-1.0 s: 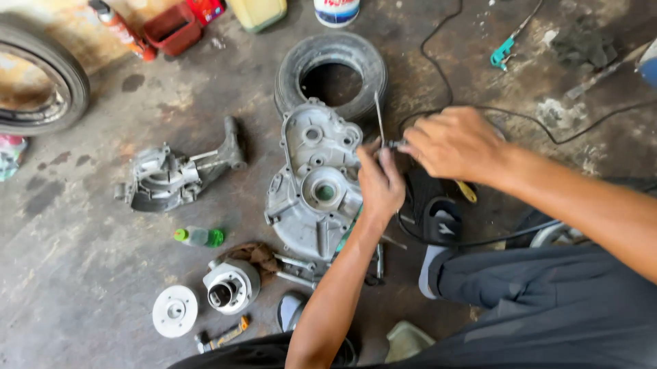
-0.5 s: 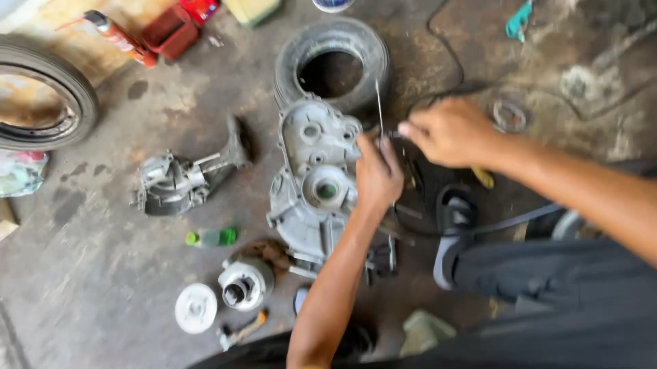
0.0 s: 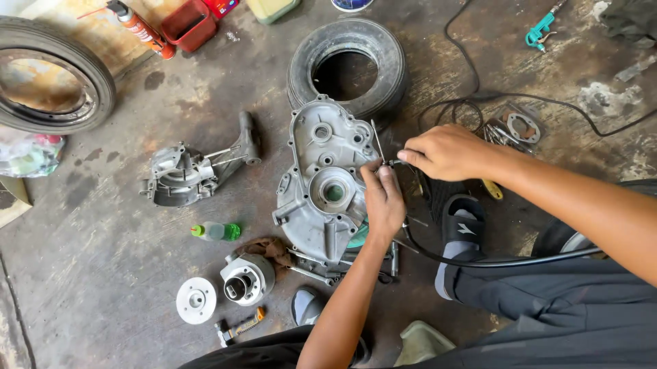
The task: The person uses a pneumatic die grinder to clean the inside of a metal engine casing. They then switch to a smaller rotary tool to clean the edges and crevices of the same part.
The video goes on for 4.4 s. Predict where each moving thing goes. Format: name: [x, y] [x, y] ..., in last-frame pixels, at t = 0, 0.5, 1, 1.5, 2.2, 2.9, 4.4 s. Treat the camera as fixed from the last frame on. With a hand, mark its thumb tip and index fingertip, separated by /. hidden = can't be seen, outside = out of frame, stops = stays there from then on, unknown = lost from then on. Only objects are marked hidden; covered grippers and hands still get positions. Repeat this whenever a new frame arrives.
gray metal engine casing half with long studs: [324, 181] [324, 181] [324, 181] [324, 181] [324, 181] [325, 169] [306, 199]
silver rotary grinder handpiece with black cable: [390, 181] [391, 196] [395, 194] [379, 182] [396, 156] [388, 163] [459, 119]
small metal chuck key: [396, 162] [403, 178] [410, 174] [428, 159] hidden hidden hidden
left hand: [384, 171]/[382, 162] [391, 186]/[387, 170] [399, 177]/[392, 170] [375, 166]/[372, 164] [378, 143]/[376, 134] [321, 178]/[276, 179] [399, 164]/[383, 157]
right hand: [408, 151]/[422, 164] [418, 175]/[437, 186] [419, 170]/[437, 183] [437, 153]/[450, 155] [403, 176]/[393, 147] [394, 179]/[405, 167] [454, 129]/[462, 134]

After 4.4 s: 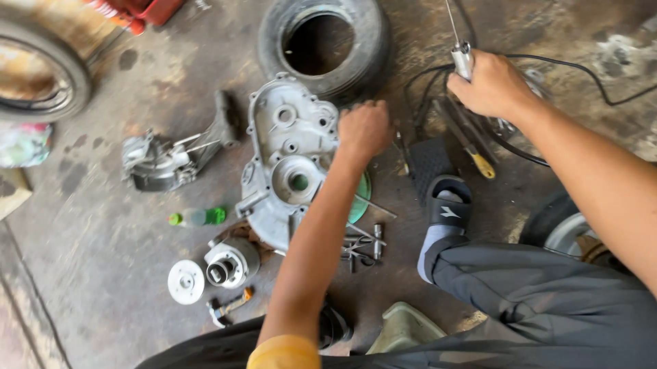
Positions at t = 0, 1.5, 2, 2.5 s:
gray metal engine casing half with long studs: [291, 167] [269, 120] [244, 123] [240, 122]
silver rotary grinder handpiece with black cable: [464, 65] [337, 146] [353, 165] [399, 180]
left hand: [394, 122]/[377, 114] [252, 133]/[222, 111] [243, 138]/[198, 122] [237, 155]/[185, 149]
right hand: [458, 78]/[467, 84] [329, 155]/[329, 149] [346, 173]/[346, 162] [401, 190]/[400, 177]

